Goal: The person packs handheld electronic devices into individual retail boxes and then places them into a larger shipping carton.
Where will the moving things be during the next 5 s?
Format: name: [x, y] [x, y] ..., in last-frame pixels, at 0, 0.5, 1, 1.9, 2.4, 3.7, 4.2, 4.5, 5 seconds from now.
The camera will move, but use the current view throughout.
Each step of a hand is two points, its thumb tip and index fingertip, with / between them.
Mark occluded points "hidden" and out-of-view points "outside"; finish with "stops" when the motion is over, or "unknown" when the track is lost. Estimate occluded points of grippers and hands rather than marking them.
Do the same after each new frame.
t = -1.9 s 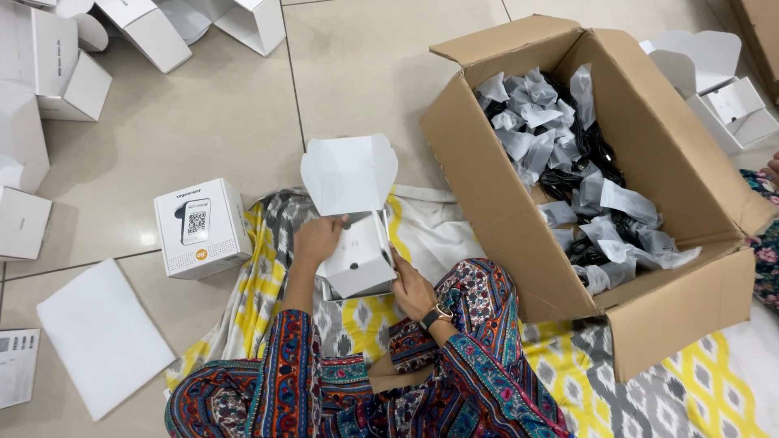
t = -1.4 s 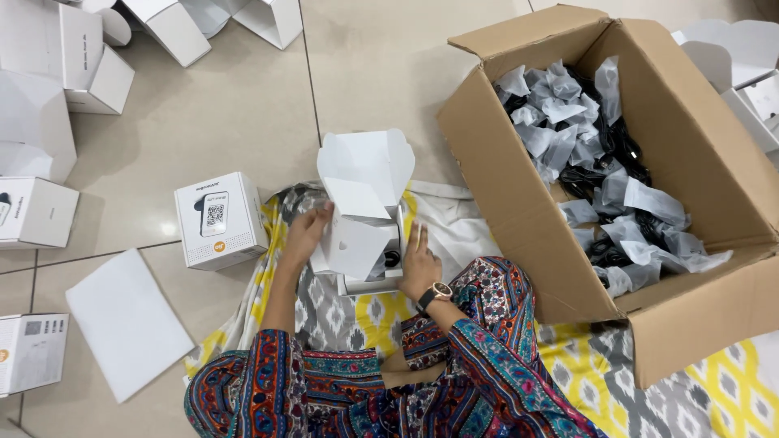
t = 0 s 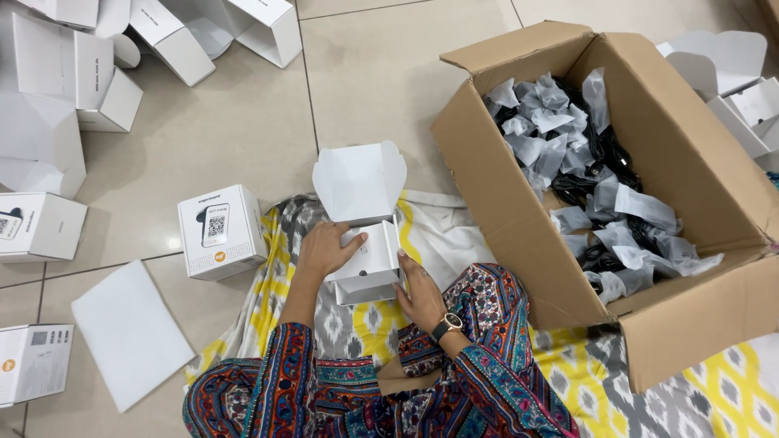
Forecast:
left hand: [364, 236]/[346, 234] [372, 237]/[349, 234] [352, 285]/[337, 221] [351, 277]/[342, 232] [349, 280]/[351, 222] [375, 270]/[360, 232] [376, 270]/[358, 231] [361, 223]/[328, 213] [348, 247]/[323, 225]

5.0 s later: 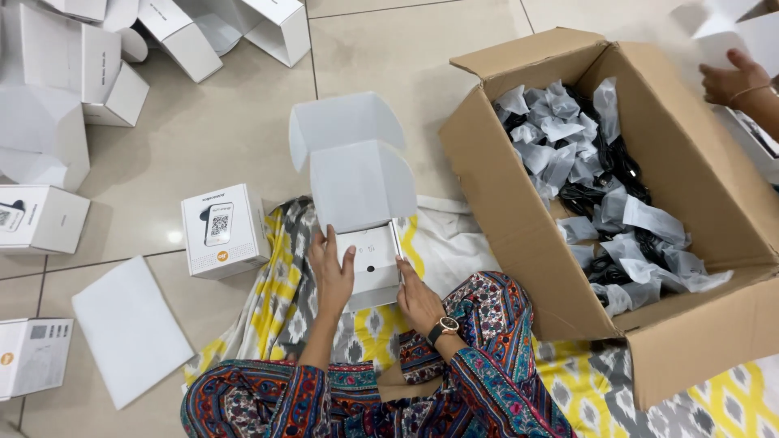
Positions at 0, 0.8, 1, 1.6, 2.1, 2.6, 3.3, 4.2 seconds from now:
left hand: [353, 250]/[329, 227] [359, 287]/[350, 284] [359, 294]/[351, 291] [319, 262]/[311, 237] [350, 287]/[315, 261] [347, 288]/[319, 264] [347, 286]/[331, 276] [360, 296]/[324, 270]
right hand: [402, 287]/[402, 256] [396, 295]/[406, 272] [398, 295]/[407, 280] [380, 305]/[396, 278] [404, 287]/[413, 268] [373, 277]/[395, 242] [374, 275]/[398, 266] [374, 277]/[397, 255]

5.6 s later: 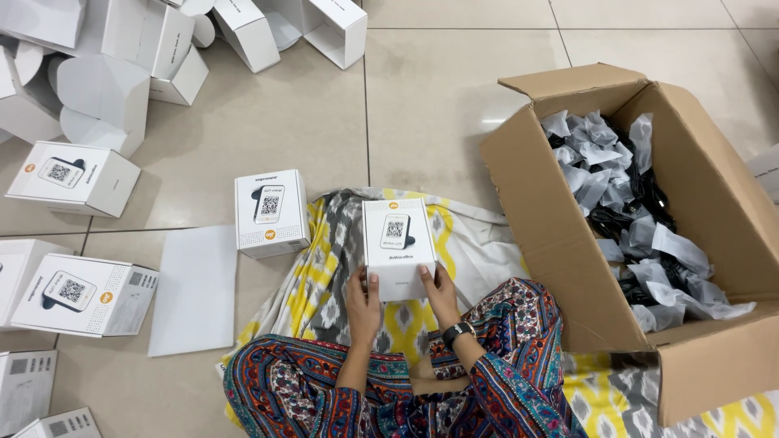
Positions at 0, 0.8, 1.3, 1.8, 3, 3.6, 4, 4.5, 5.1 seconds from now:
white retail box with QR code picture: [398, 247] [407, 260] [614, 260] outside hidden hidden hidden hidden hidden
white retail box with QR code picture: [271, 213] [271, 213] [271, 213] [271, 213] [271, 213] [269, 211] [284, 204] [288, 218] [385, 299]
left hand: [373, 277]/[360, 267] [382, 279]/[372, 276] [537, 310]/[510, 266] outside [351, 264]/[334, 238] [262, 245]/[228, 247] [259, 234]/[254, 238] [257, 243]/[272, 245] [338, 275]/[333, 293]
right hand: [423, 267]/[425, 262] [439, 278]/[432, 281] [617, 323]/[614, 285] outside [698, 434]/[727, 421] [325, 254]/[326, 229] [316, 244]/[325, 220] [331, 248]/[327, 233] [430, 268]/[417, 276]

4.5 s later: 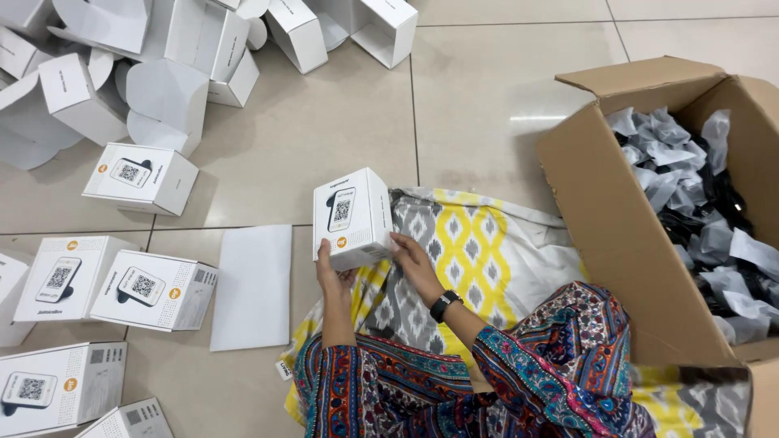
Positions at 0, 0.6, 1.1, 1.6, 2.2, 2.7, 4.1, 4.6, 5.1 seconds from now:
white retail box with QR code picture: [353, 219] [446, 301] [461, 262] [455, 266] [457, 263] [462, 258] [472, 270] [471, 274] [461, 263]
left hand: [324, 243]/[333, 245] [401, 275]/[391, 293] [413, 270]/[406, 271] [426, 280]/[409, 288] [421, 272]/[417, 290] [453, 286]/[455, 295] [470, 263]/[454, 224] [467, 272]/[453, 237] [459, 287]/[460, 289]
right hand: [399, 249]/[393, 234] [490, 270]/[473, 278] [491, 256]/[468, 263] [483, 261]/[502, 266] [489, 254]/[509, 254] [490, 298]/[482, 291] [454, 318]/[461, 278] [449, 319]/[457, 287] [451, 310]/[458, 316]

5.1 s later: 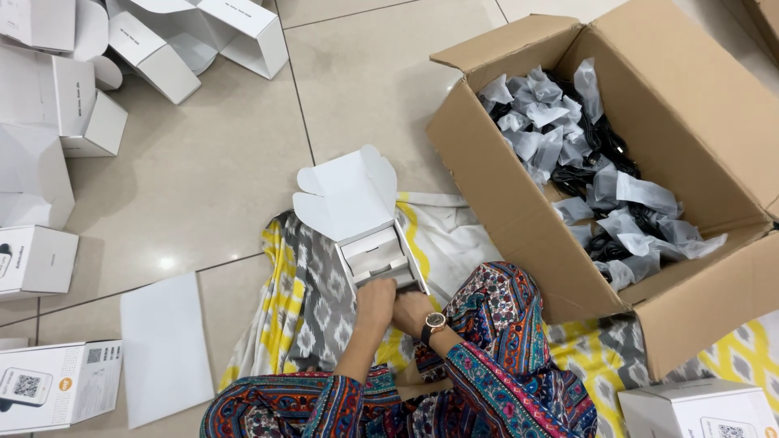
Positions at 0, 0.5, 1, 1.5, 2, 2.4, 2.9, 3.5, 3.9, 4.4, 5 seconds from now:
coiled black cable: hidden hidden hidden hidden hidden hidden hidden hidden [602, 227] [575, 202] [368, 261]
power adapter in translucent wrap: hidden hidden hidden hidden [597, 225] [600, 212] [623, 196] [601, 209] [616, 208] [318, 315] [347, 309]
left hand: [387, 291]/[390, 292] [395, 277]/[388, 271] [402, 269]/[399, 263] [609, 252]/[595, 256] [611, 249]/[594, 259] [629, 248]/[613, 237] [600, 209]/[606, 181] [599, 223]/[606, 196] [598, 213]/[592, 195] [301, 301]/[315, 295] [327, 300]/[338, 297]
right hand: [389, 314]/[397, 317] [387, 321]/[401, 318] [502, 242]/[499, 225] [577, 242]/[578, 237] [601, 237]/[603, 237] [620, 211]/[619, 213] [623, 206]/[623, 198] [584, 243]/[585, 232] [589, 213]/[596, 202] [574, 198]/[583, 195] [384, 257]/[389, 233]

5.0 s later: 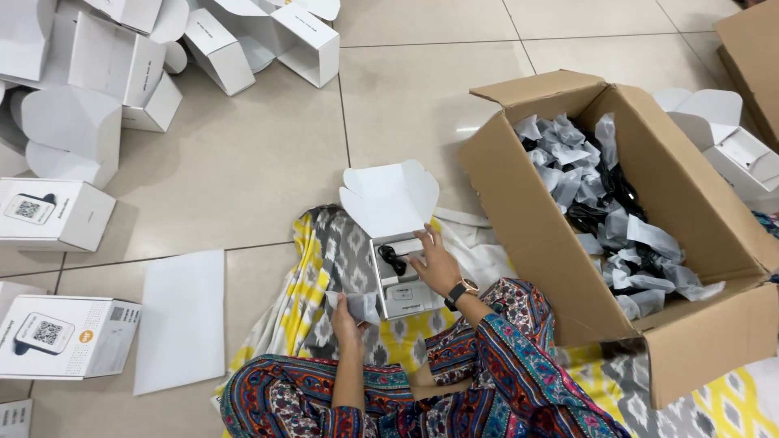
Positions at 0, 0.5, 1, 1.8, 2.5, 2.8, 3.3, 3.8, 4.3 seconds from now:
coiled black cable: [392, 258] [388, 262] [385, 258] [414, 265] [414, 265] [414, 265] [414, 265] [424, 262] [420, 259]
power adapter in translucent wrap: [357, 307] [362, 307] [367, 306] [386, 281] [395, 285] [409, 289] [413, 294] [407, 259] [402, 267]
left hand: [339, 295]/[348, 296] [343, 296]/[356, 291] [347, 294]/[362, 289] [371, 271]/[366, 269] [405, 295]/[377, 273] [424, 312]/[411, 277] [410, 319]/[408, 277] [400, 277]/[393, 247] [398, 282]/[395, 264]
right hand: [409, 255]/[415, 235] [401, 267]/[402, 259] [392, 265]/[394, 254] [396, 300]/[392, 277] [420, 277]/[412, 278] [422, 286]/[410, 268] [421, 297]/[426, 253] [420, 294]/[421, 275] [422, 288]/[422, 274]

